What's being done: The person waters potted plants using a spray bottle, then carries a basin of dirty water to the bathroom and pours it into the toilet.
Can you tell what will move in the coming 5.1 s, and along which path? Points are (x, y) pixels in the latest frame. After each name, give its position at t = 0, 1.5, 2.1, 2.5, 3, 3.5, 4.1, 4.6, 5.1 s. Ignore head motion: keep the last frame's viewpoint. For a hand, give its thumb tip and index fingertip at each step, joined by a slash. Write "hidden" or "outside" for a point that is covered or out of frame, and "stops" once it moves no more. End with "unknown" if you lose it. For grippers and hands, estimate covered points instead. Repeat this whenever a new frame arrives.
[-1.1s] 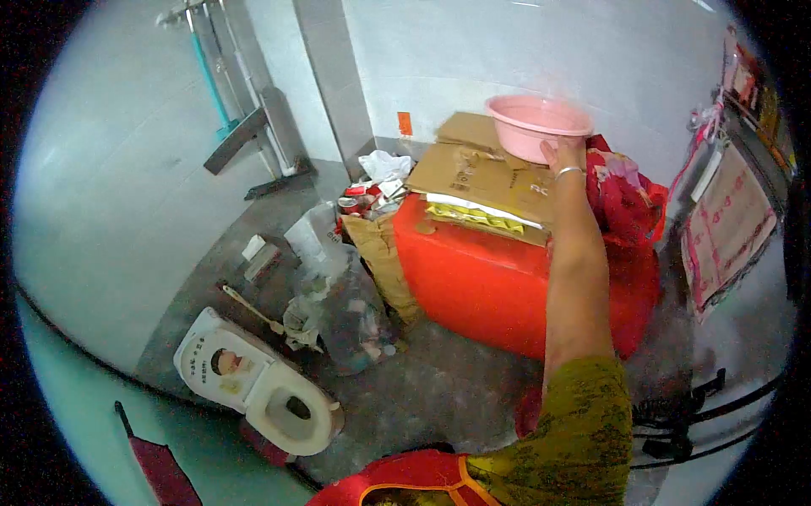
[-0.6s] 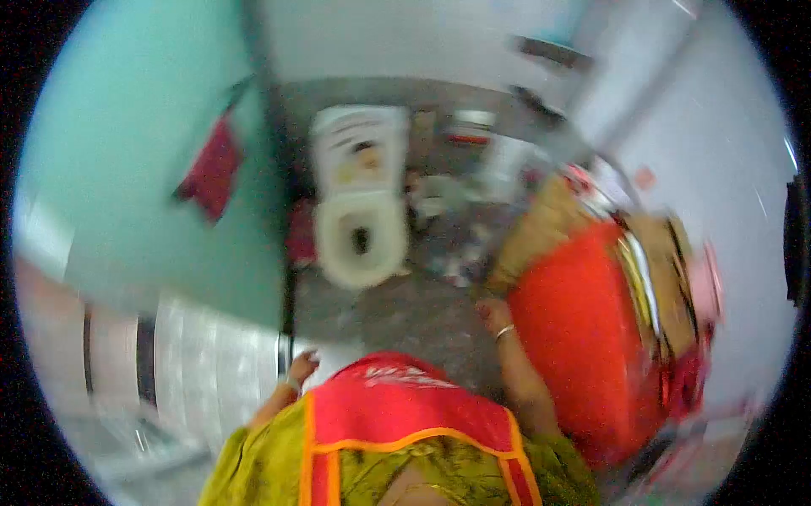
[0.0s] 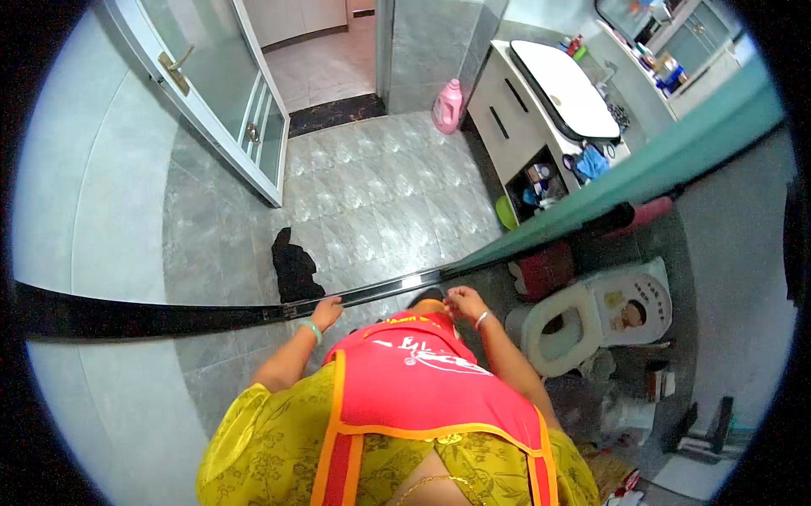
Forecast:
left hand: (340, 310)/(340, 303) (282, 100)/(283, 103) (283, 53)/(283, 56) (298, 22)/(300, 24) outside outside outside outside outside
right hand: (449, 292)/(448, 292) (351, 68)/(351, 72) (348, 37)/(349, 40) (368, 28)/(368, 30) (398, 29)/(396, 31) outside (481, 5)/(480, 6) outside/(526, 0) (544, 2)/(543, 4)

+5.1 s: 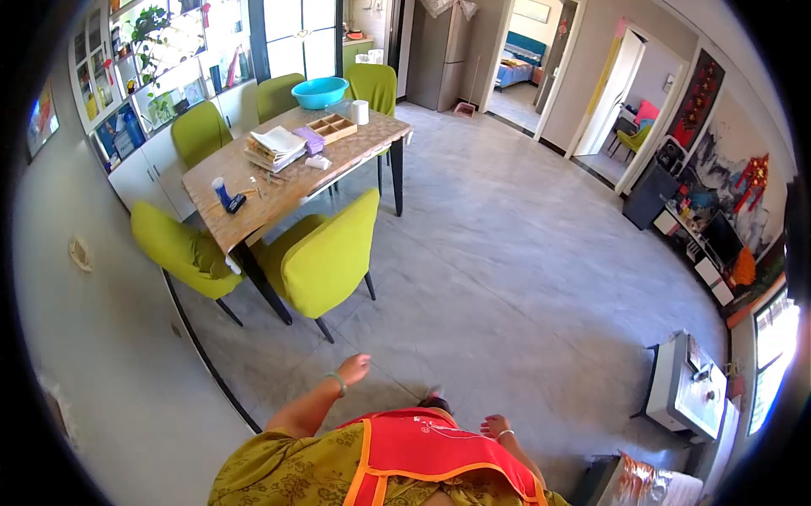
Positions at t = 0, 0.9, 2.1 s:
left hand: (367, 365)/(368, 358) (419, 159)/(419, 157) (376, 128)/(371, 133)
right hand: (486, 417)/(483, 417) (432, 181)/(428, 185) (335, 91)/(335, 95)

